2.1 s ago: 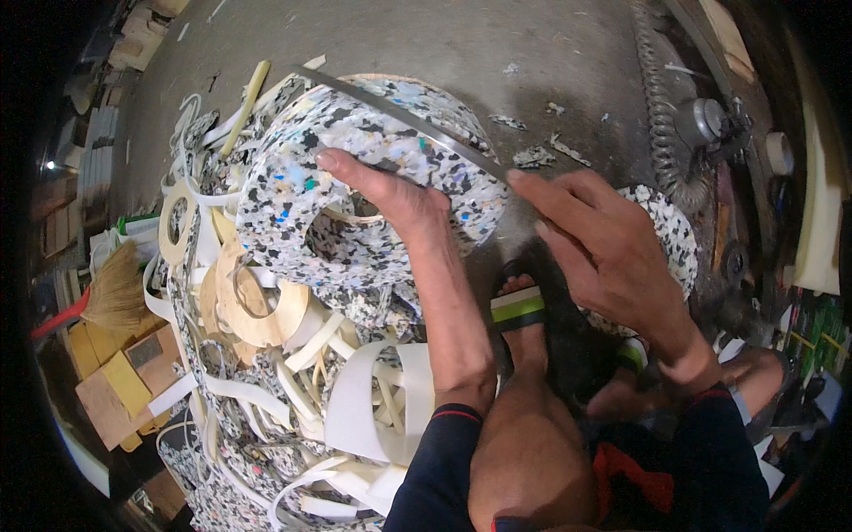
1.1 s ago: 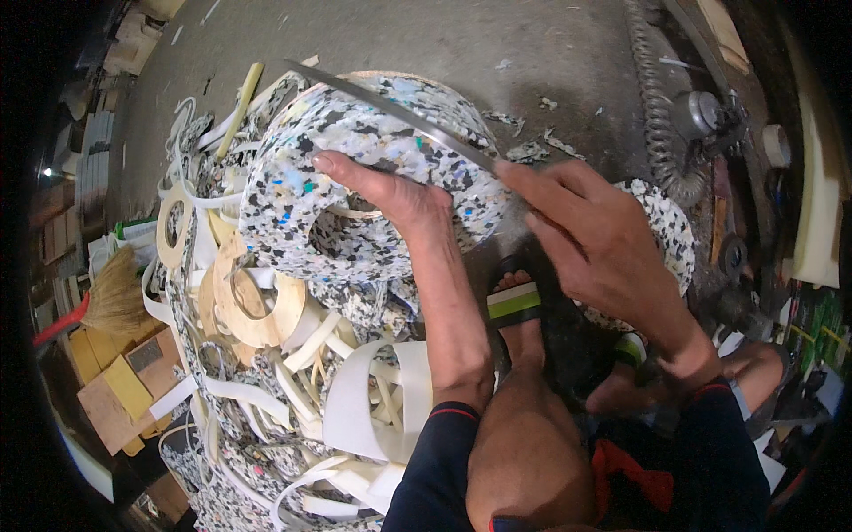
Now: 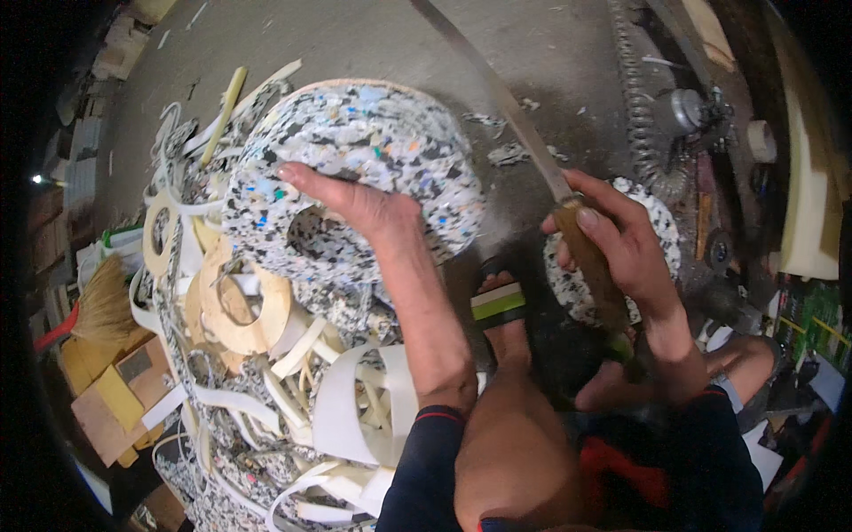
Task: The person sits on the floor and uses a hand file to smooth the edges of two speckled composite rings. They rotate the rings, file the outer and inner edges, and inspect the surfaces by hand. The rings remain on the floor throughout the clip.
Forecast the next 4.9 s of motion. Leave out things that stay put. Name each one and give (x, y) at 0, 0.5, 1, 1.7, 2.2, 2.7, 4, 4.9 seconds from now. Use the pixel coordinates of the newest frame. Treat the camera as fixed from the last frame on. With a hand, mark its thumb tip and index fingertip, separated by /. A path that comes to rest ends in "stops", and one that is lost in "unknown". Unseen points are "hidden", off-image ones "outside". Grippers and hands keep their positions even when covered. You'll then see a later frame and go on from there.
long knife with wooden handle: (532, 144) (441, 129) (595, 174) (591, 199) (578, 188) (555, 168) (590, 117) (522, 82)
thick speckled foam ring with wooden template: (353, 186) (347, 182) (365, 191) (427, 187) (425, 183) (425, 183) (441, 125) (425, 157)
left hand: (273, 169)/(298, 129) (315, 152)/(333, 116) (377, 98)/(391, 131) (374, 135)/(397, 145) (325, 256)/(341, 249) (349, 254)/(383, 236) (373, 140)/(393, 116) (334, 128)/(348, 145)
right hand: (577, 217)/(556, 179) (525, 196)/(492, 151) (619, 193)/(599, 162) (597, 220)/(594, 193) (576, 214)/(573, 200) (548, 187)/(544, 186) (576, 151)/(572, 148) (497, 118)/(516, 88)

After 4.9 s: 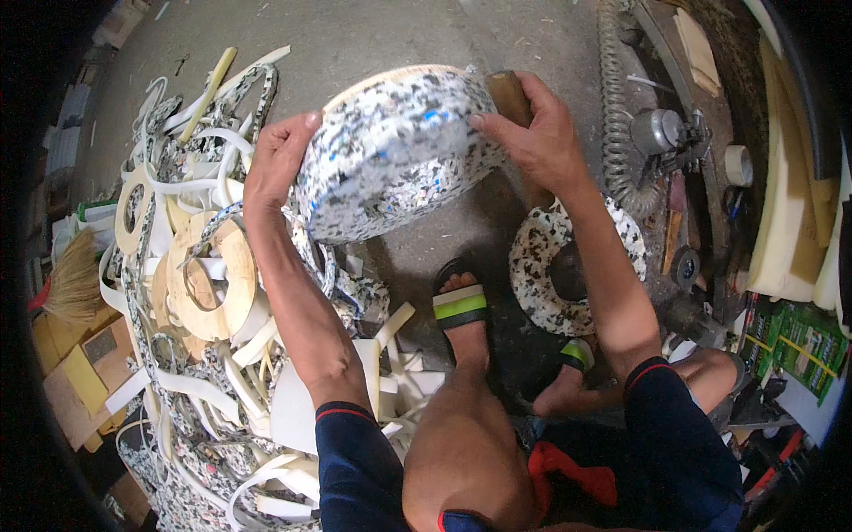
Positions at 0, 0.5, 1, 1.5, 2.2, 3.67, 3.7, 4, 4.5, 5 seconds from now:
long knife with wooden handle: (503, 88) (497, 89) (554, 144) (469, 128) (460, 118) (456, 123) (455, 122) (435, 97) (458, 103) (540, 135)
thick speckled foam ring with wooden template: (399, 153) (389, 137) (406, 131) (381, 133) (378, 139) (373, 143) (373, 143) (372, 142) (366, 145) (370, 172)
left hand: (314, 116)/(325, 134) (368, 163)/(402, 140) (386, 80)/(423, 68) (392, 93)/(408, 85) (412, 99)/(409, 80) (376, 107)/(390, 83) (377, 108)/(390, 83) (360, 109)/(377, 75) (348, 96)/(370, 69) (329, 74)/(371, 79)
right hand: (474, 120)/(496, 93) (478, 130)/(502, 105) (566, 176)/(557, 129) (557, 221)/(531, 168) (542, 204)/(512, 151) (539, 202)/(504, 148) (542, 204)/(506, 149) (530, 176)/(496, 124) (552, 200)/(524, 143) (559, 183)/(550, 148)

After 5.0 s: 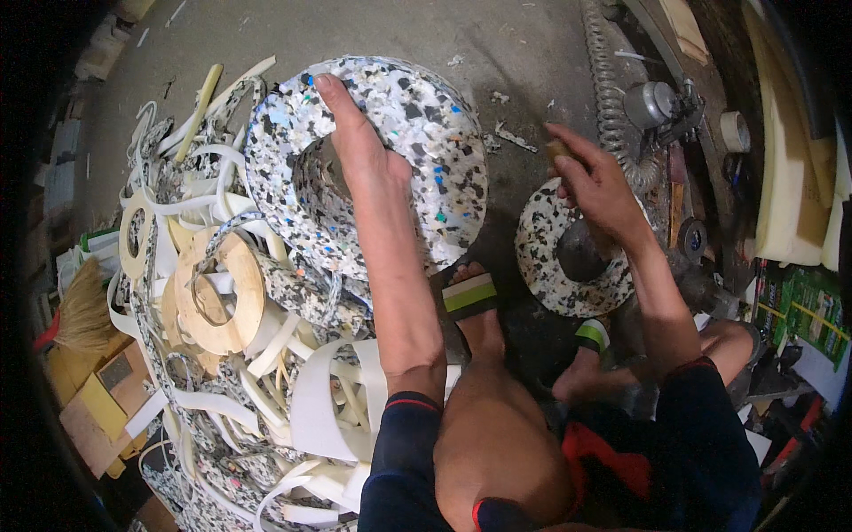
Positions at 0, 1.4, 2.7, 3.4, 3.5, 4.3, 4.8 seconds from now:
long knife with wooden handle: (532, 117) (562, 141) (601, 213) (633, 259) (675, 268) (743, 249) (733, 284)
thick speckled foam ring with wooden template: (366, 170) (396, 158) (433, 174) stops
left hand: (315, 78)/(358, 78) (524, 167)/(488, 136) (468, 206)/(431, 174) (446, 205)/(414, 169) (440, 228)/(407, 193) (407, 290)/(374, 270) (393, 290)/(365, 275)
right hand: (556, 163)/(543, 129) (588, 192)/(583, 160) (608, 259)/(610, 233) (642, 287)/(638, 264) (677, 303)/(671, 281) (730, 269)/(732, 260) (731, 286)/(726, 277)

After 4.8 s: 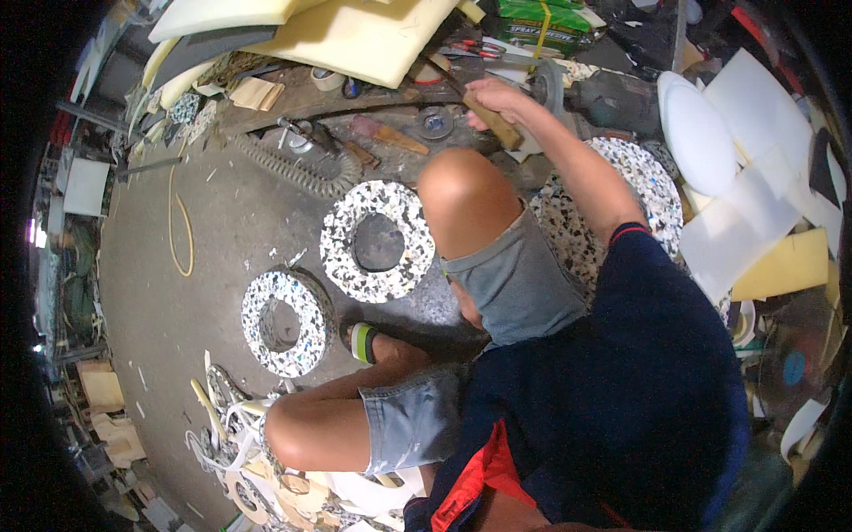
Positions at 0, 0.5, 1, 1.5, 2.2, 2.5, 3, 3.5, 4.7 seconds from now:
long knife with wooden handle: (466, 96) (478, 169) (451, 112) (472, 153) (621, 214) (632, 199) (784, 344) (749, 288) (599, 174)
stack of speckled foam rings: (612, 202) (612, 202) (612, 202) (612, 202) (603, 216) (598, 206) (755, 324) (720, 352) (709, 378)
left hand: (343, 384)/(335, 392) (317, 393)/(318, 395) (175, 384)/(177, 349) (479, 137)/(502, 155) (634, 230)/(630, 238) (640, 221)/(632, 233) (782, 363)/(766, 378) (750, 317)/(738, 302) (415, 165)/(422, 171)
right hand: (463, 101)/(459, 102) (479, 188)/(486, 197) (465, 169)/(465, 137) (690, 181)/(686, 165) (638, 250)/(623, 244) (632, 238)/(621, 235) (744, 348)/(742, 342) (771, 350)/(773, 346) (601, 228)/(613, 220)

